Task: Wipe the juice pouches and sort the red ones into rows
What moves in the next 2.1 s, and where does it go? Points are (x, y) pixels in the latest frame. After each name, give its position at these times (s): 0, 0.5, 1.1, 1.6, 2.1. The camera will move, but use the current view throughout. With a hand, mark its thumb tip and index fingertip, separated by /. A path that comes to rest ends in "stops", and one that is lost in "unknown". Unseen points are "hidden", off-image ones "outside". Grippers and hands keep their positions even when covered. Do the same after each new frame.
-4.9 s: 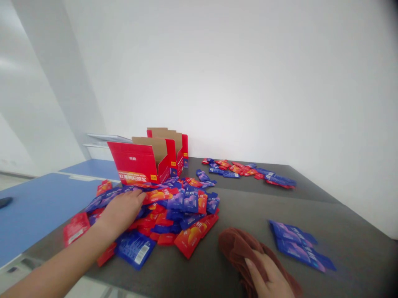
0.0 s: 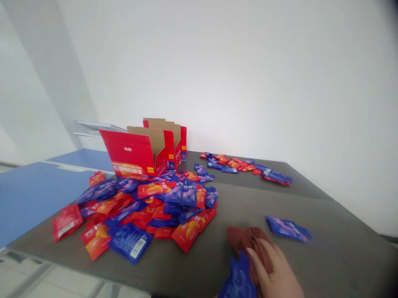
brown cloth: (250, 247) (247, 251) (244, 255) (246, 258) (251, 260)
blue juice pouch: (288, 229) (288, 229) (288, 229) (286, 227) (273, 234)

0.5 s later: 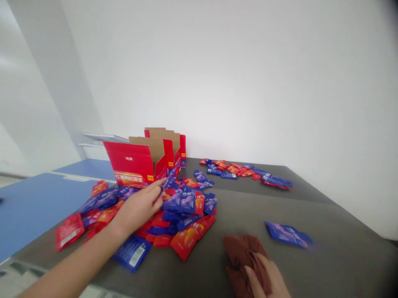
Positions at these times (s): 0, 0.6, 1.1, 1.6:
brown cloth: (246, 258) (243, 263) (245, 266) (249, 267)
blue juice pouch: (288, 234) (288, 234) (285, 233) (272, 239)
left hand: (162, 199)/(164, 197) (179, 202)/(185, 195) (234, 292)/(254, 271) (242, 287)/(255, 258)

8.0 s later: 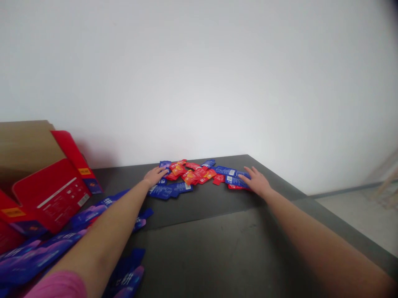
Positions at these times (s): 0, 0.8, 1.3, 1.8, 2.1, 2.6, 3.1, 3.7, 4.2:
small heap of red and blue juice pouches: (199, 175) (225, 191) (221, 193) (224, 200) (226, 209) (229, 223) (231, 226) (246, 260) (254, 279)
right hand: (239, 175)/(244, 168) (250, 182)/(251, 178) (222, 165)/(225, 158) (221, 178)/(220, 174) (225, 187)/(224, 182) (233, 197)/(232, 195) (240, 198)/(239, 189) (254, 235)/(249, 220) outside/(268, 292)

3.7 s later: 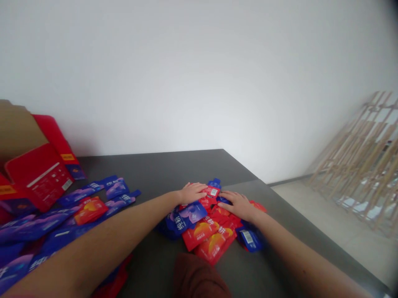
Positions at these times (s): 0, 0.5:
left hand: (208, 195)/(208, 187) (171, 207)/(177, 195)
right hand: (218, 204)/(217, 196) (227, 248)/(220, 228)

